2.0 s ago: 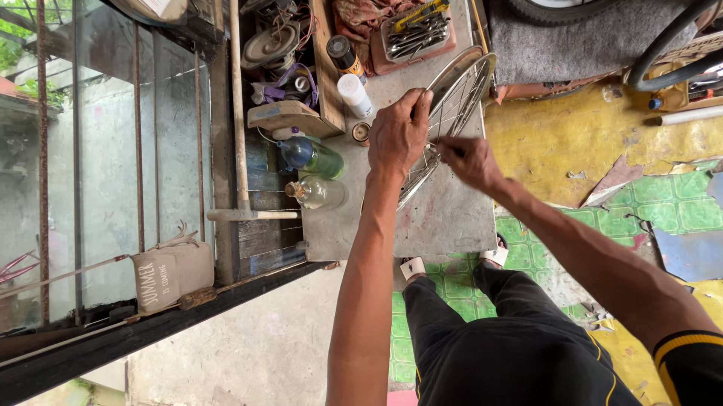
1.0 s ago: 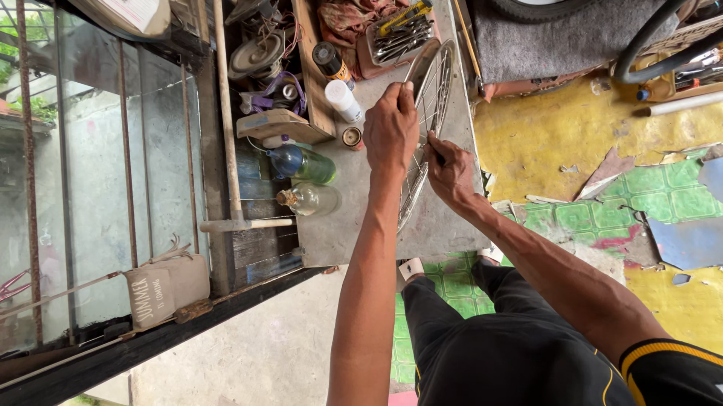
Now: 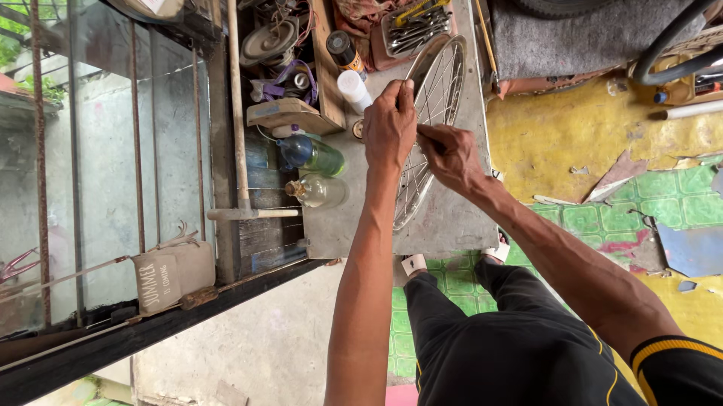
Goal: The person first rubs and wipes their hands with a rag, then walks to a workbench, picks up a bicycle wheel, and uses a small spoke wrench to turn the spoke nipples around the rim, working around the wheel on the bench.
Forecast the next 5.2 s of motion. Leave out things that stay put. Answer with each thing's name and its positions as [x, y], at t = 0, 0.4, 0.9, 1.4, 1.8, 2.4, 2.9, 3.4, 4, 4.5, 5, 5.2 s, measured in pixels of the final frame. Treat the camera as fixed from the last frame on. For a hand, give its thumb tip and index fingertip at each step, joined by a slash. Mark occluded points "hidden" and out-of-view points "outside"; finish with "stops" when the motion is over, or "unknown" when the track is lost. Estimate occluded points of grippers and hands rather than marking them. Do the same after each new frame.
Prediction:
small brown piece of sandpaper: [420, 132] [424, 136] [423, 134] [439, 115] [438, 132] [443, 135] [443, 132] [440, 113] [438, 121] [436, 130] [445, 98] [442, 128]
left hand: [410, 81]/[410, 93] [417, 84]/[415, 96] [409, 78]/[410, 91] [418, 74]/[418, 91] [419, 78]/[419, 89] [415, 74]/[416, 91] [418, 74]/[421, 89] [421, 79]/[421, 93] [421, 80]/[421, 94] [423, 85]/[423, 94] [427, 80]/[426, 92] [429, 78]/[429, 90]
right hand: [425, 138]/[417, 134] [425, 144]/[418, 140] [423, 143]/[415, 131] [444, 111]/[442, 107] [442, 128]/[436, 129] [448, 142]/[441, 132] [448, 137]/[441, 126] [445, 113]/[438, 111] [443, 119]/[441, 130] [445, 132]/[437, 130] [457, 108]/[439, 103] [457, 132]/[436, 126]

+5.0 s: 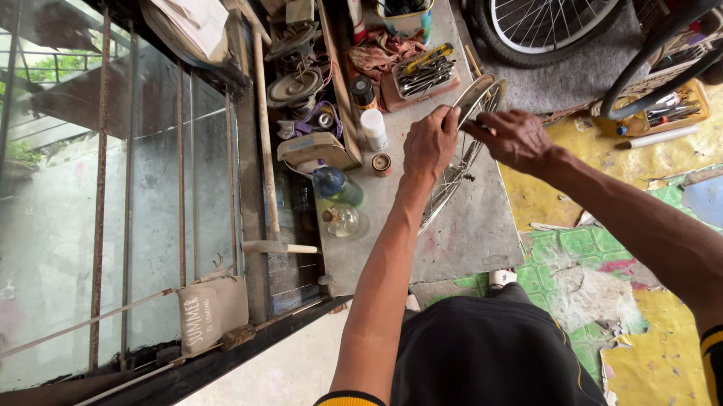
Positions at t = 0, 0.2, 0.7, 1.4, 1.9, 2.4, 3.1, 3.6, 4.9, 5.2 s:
small brown piece of sandpaper: [468, 125] [464, 153] [463, 153] [485, 125] [455, 136] [455, 138] [453, 163] [445, 157] [451, 159] [451, 159]
right hand: [479, 133]/[463, 129] [479, 156]/[458, 151] [473, 154]/[460, 153] [487, 135]/[477, 126] [458, 141]/[453, 141] [460, 140]/[455, 141] [456, 168]/[450, 168] [448, 164]/[439, 162] [455, 166]/[450, 160] [455, 163]/[449, 160]

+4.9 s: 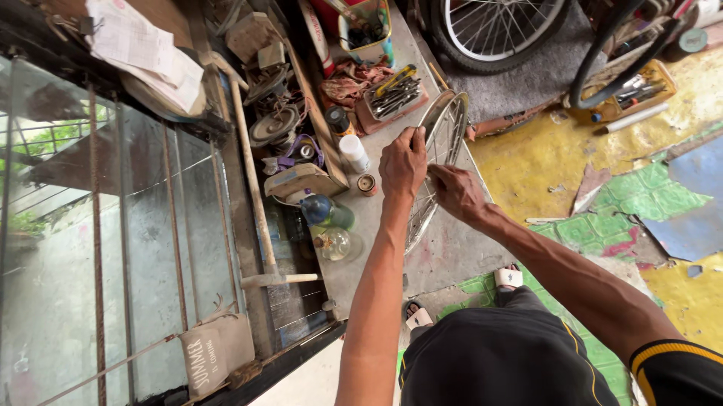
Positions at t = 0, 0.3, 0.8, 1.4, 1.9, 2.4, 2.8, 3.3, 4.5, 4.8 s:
small brown piece of sandpaper: [430, 170] [430, 170] [432, 170] [428, 166] hidden hidden hidden hidden [452, 176] [466, 216]
right hand: [436, 176]/[430, 172] [436, 174]/[429, 172] [437, 173]/[431, 172] [432, 173]/[426, 172] [432, 173]/[430, 175] [432, 174]/[430, 172] [435, 172]/[433, 171] [430, 175]/[428, 173] [453, 167]/[448, 168] [465, 169]/[460, 162]

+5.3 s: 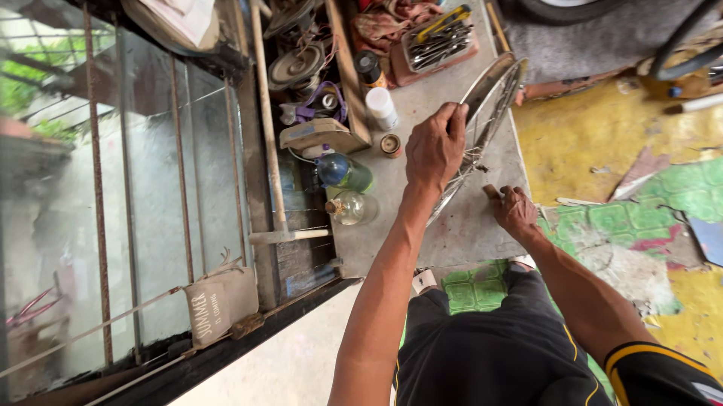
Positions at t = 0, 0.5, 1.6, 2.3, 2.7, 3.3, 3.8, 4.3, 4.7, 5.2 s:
small brown piece of sandpaper: [491, 193] [504, 172] [509, 126] [484, 140] [489, 144] [478, 146] [485, 156] [483, 151] [479, 152] [475, 161]
left hand: [463, 105]/[460, 116] [460, 103]/[456, 115] [479, 137]/[473, 132] [478, 139]/[476, 133] [475, 115]/[475, 71] [479, 104]/[476, 74] [484, 103]/[481, 73] stops
right hand: [495, 199]/[503, 190] [501, 175]/[502, 177] [515, 116]/[503, 121] [492, 139]/[487, 139] [491, 152]/[488, 141] [478, 153]/[474, 142] [496, 156]/[490, 156] [487, 145]/[487, 152] [485, 157]/[481, 156] [483, 170]/[479, 164]

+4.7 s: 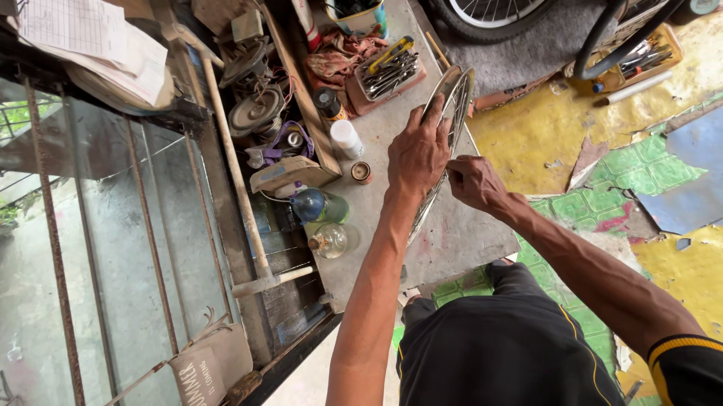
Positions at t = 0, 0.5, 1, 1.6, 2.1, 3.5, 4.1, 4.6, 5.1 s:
small brown piece of sandpaper: [450, 167] [448, 177] [453, 162] [448, 156] [441, 171] [420, 188] [424, 181] [419, 181] [418, 181]
left hand: [449, 121]/[441, 94] [447, 120]/[439, 93] [446, 119]/[437, 92] [444, 115]/[436, 89] [444, 113]/[436, 87] [441, 112]/[435, 86] [431, 101]/[419, 77] [433, 97]/[421, 75] [433, 95]/[422, 73]
right hand: [454, 170]/[450, 170] [455, 182]/[450, 177] [449, 164]/[445, 165] [452, 164]/[444, 155] [450, 183]/[435, 167] [426, 194]/[422, 196] [423, 190]/[417, 180] stops

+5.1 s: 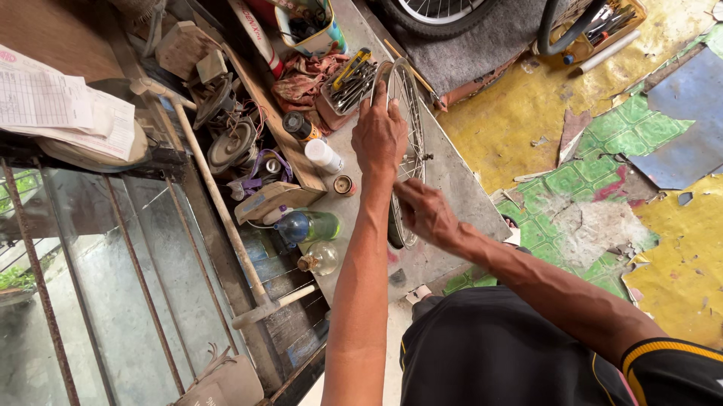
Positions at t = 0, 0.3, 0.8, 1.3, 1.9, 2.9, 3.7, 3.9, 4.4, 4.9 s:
small brown piece of sandpaper: [398, 186] [401, 180] [417, 164] [404, 178] [393, 188] [394, 193] [412, 175] [411, 182] [412, 191] [406, 203]
left hand: [395, 102]/[381, 83] [395, 102]/[380, 82] [396, 102]/[380, 81] [400, 106]/[386, 83] [389, 117]/[375, 94] [385, 123]/[370, 100] [396, 120]/[382, 97] stops
right hand: [404, 193]/[395, 185] [406, 192]/[399, 184] [425, 178]/[410, 163] [410, 185]/[405, 185] [392, 194]/[390, 199] [402, 198]/[387, 191] [420, 180]/[409, 174] [415, 189]/[405, 184] [426, 196]/[410, 188] [419, 205]/[398, 201]

